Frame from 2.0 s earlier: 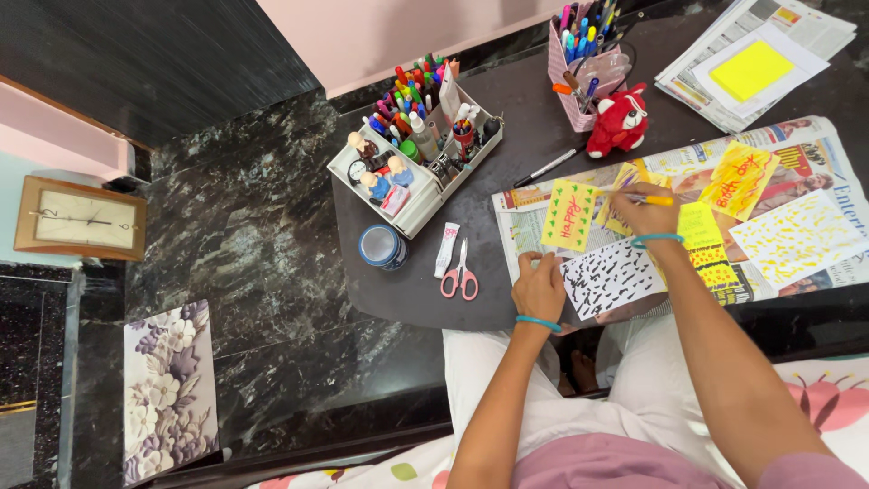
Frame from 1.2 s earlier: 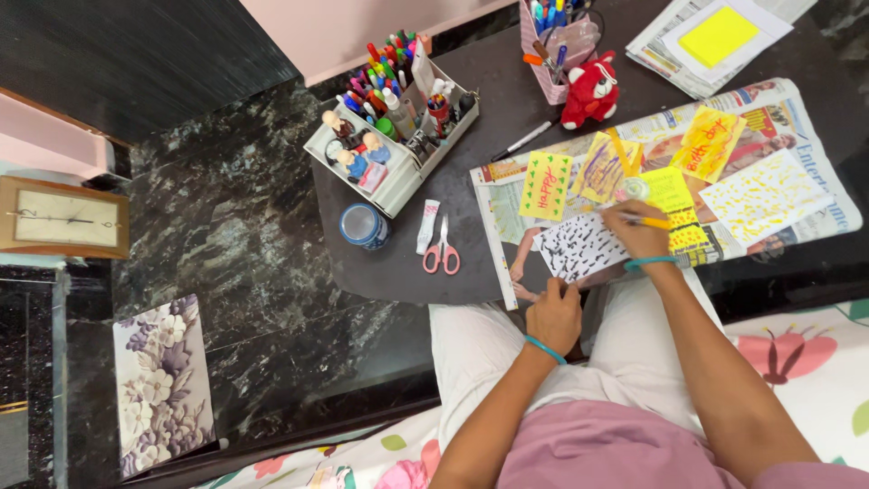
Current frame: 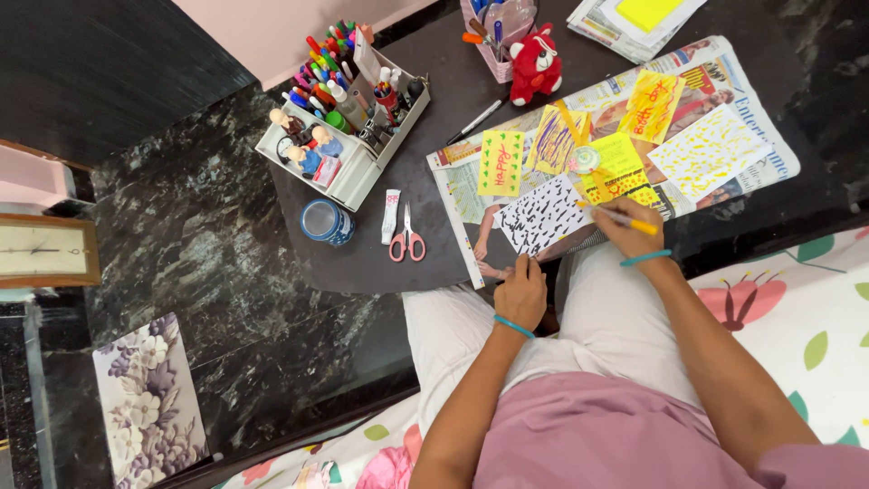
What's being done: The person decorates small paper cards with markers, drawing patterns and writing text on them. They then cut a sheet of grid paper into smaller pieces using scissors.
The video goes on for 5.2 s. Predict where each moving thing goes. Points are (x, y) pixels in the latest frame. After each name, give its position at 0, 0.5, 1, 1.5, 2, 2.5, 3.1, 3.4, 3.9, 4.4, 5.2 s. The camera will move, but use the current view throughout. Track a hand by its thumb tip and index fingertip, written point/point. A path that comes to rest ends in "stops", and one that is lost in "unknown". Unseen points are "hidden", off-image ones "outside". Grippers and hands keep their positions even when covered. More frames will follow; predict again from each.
yellow marker: (619, 217) (647, 186) (686, 172) (714, 186) (736, 219) (744, 126) (803, 131) (679, 138) (659, 114) (629, 114) (597, 105)
left hand: (544, 276)/(532, 259) (542, 273)/(531, 260) (571, 255)/(558, 237) (572, 253)/(559, 234) (572, 252)/(559, 232) (571, 248)/(557, 231) (560, 244)/(548, 231) (561, 253)/(549, 238) (547, 253)/(535, 243) (541, 253)/(529, 243) (526, 254)/(515, 241)
right hand: (598, 214)/(604, 211) (618, 178)/(619, 179) (664, 166)/(668, 167) (688, 178)/(689, 180) (708, 209)/(708, 214) (710, 121)/(713, 131) (778, 114)/(781, 118) (652, 136)/(655, 127) (643, 109)/(644, 110) (601, 115)/(601, 114) (573, 102)/(574, 111)

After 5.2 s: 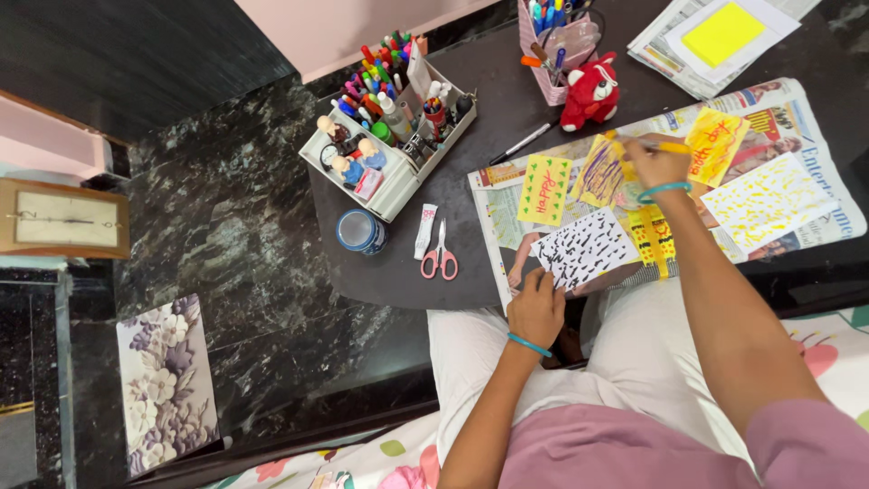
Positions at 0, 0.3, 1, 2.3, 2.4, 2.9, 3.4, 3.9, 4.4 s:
yellow marker: (652, 144) (719, 240) (669, 337) (614, 344) (614, 344) (583, 366) (552, 372) (536, 259) (470, 257)
yellow marker cap: hidden (558, 297) (583, 290) (541, 345) (537, 346) (520, 363) (506, 361) hidden hidden
left hand: (562, 289)/(551, 274) (559, 281)/(562, 271) (574, 289)/(575, 288) (563, 342)/(562, 338) (560, 340)/(560, 339) (549, 364)/(542, 362) (539, 369)/(524, 368) (481, 260)/(492, 261) (468, 241)/(476, 248)
right hand: (626, 138)/(627, 147) (686, 225)/(685, 210) (640, 325)/(637, 309) (592, 357)/(588, 336) (595, 356)/(589, 331) (602, 381)/(593, 361) (570, 377)/(565, 371) (553, 289)/(551, 282) (540, 152)/(539, 149)

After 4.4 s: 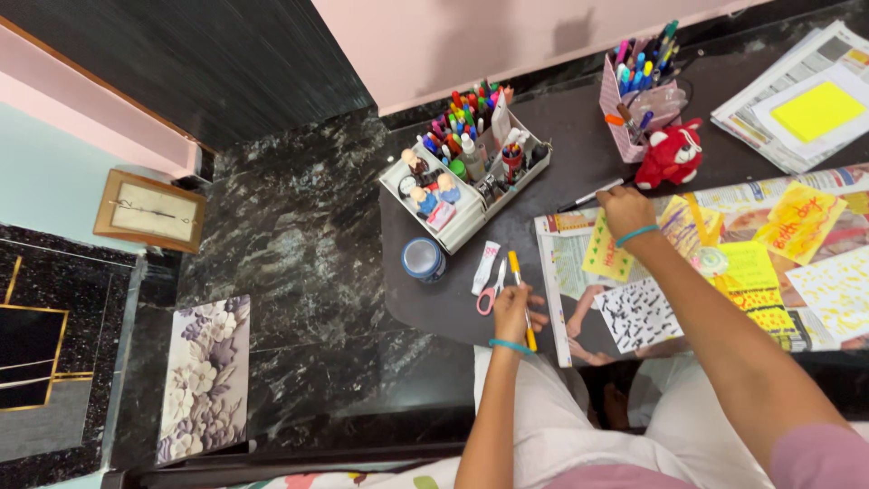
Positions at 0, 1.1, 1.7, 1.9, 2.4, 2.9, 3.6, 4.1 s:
yellow marker: (523, 299) (600, 255) (728, 157) (729, 87) (661, 86) (677, 80) (663, 96) (655, 88)
black and white marker: (591, 196) (616, 253) (721, 166) (721, 93) (701, 88) (684, 83) (673, 94) hidden
left hand: (523, 283)/(529, 291) (602, 265)/(612, 277) (636, 238)/(607, 219) (644, 254)/(605, 253) (653, 266)/(602, 262) (654, 266)/(604, 253) (654, 264)/(611, 264) (655, 263)/(612, 268)
right hand: (607, 204)/(606, 200) (638, 257)/(647, 207) (771, 152)/(787, 126) (768, 76)/(780, 53) (679, 74)/(676, 54) (691, 60)/(685, 39) (685, 75)/(683, 49) (665, 73)/(661, 55)

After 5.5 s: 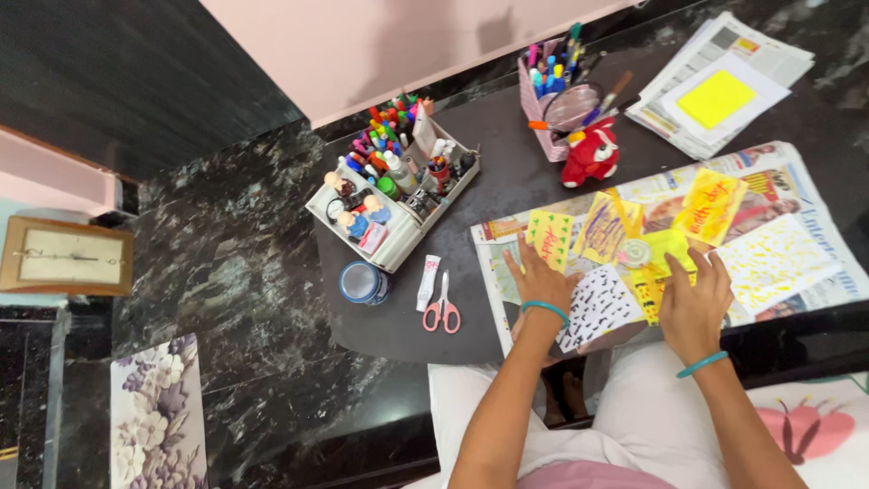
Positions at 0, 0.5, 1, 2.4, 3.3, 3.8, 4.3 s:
newspaper-wrapped gift decorated with cards: (661, 253) (661, 253) (661, 253) (659, 257) (726, 250) (731, 240) (734, 251)
left hand: (583, 276)/(538, 260) (596, 309)/(559, 280) (601, 307)/(573, 278) (542, 299)/(519, 284) (556, 266)/(568, 275) (622, 275)/(629, 270) (591, 230)/(587, 228)
right hand: (669, 283)/(668, 258) (644, 274)/(651, 255) (714, 285)/(727, 271) (708, 320)/(704, 306) (868, 219)/(849, 201) (824, 180)/(806, 179) (850, 251)/(841, 235)

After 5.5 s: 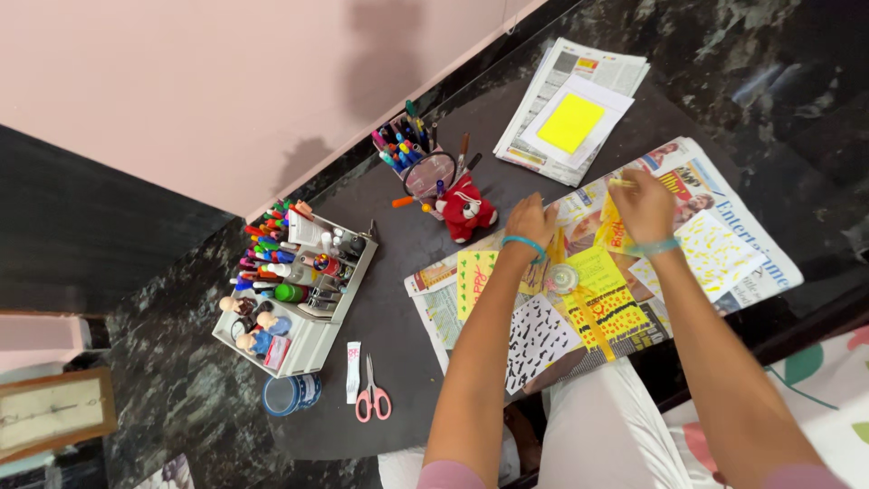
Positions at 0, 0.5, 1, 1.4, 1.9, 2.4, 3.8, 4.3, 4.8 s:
stack of newspapers: (572, 110) (566, 95) (565, 98) (570, 96) (564, 104) (564, 107) (540, 117) stops
sheet of pink grid paper: (577, 122) (577, 122) (577, 122) (577, 122) (577, 122) (577, 122) (530, 122) (577, 78) (642, 105)
left hand: (557, 205)/(541, 206) (553, 177)/(537, 164) (560, 177)/(531, 166) (566, 179)/(534, 168) (562, 170)/(518, 167) (561, 172)/(533, 169) (557, 179)/(514, 168) (553, 178)/(510, 168) (545, 160)/(549, 164)
right hand: (612, 186)/(625, 175) (557, 168)/(576, 148) (613, 134)/(657, 61) (625, 118)/(656, 55) (623, 125)/(643, 64) (628, 113)/(646, 73) (566, 118)/(577, 111) (606, 73)/(611, 74) (708, 139)/(707, 145)

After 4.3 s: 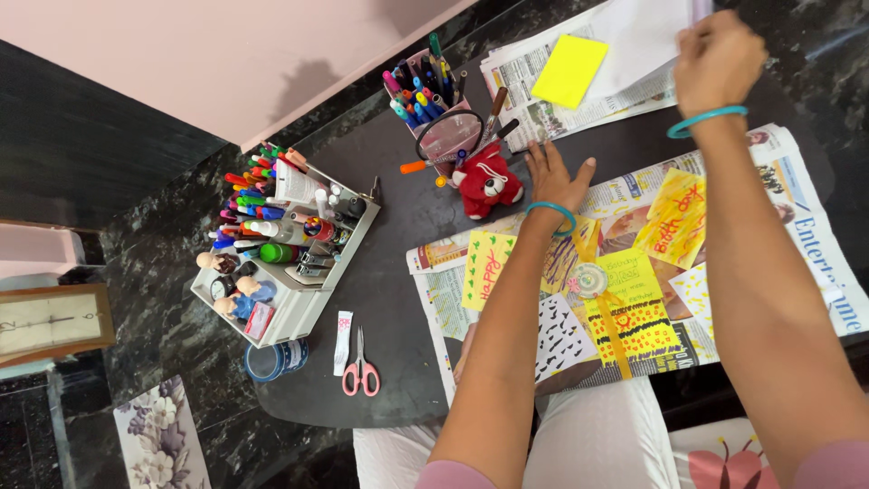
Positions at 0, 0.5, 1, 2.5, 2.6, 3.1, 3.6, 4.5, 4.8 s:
sheet of pink grid paper: (645, 41) (724, 94) (607, 344) (488, 458) (484, 434) (283, 468) (285, 479) (476, 409) (548, 410)
pink-handled scissors: (360, 369) (360, 369) (360, 369) (360, 369) (360, 369) (360, 369) (392, 371) (621, 479) outside
left hand: (593, 161)/(544, 141) (589, 145)/(591, 145) (527, 336)/(542, 328) (433, 454)/(427, 419) (429, 441)/(423, 418) outside outside (421, 388)/(430, 369) (484, 372)/(498, 360)
right hand: (686, 41)/(693, 43) (805, 151)/(800, 158) (694, 376)/(699, 349) (535, 464)/(533, 431) (530, 445)/(533, 418) (383, 409)/(384, 401) (389, 392)/(403, 374) outside/(608, 453) outside/(614, 486)

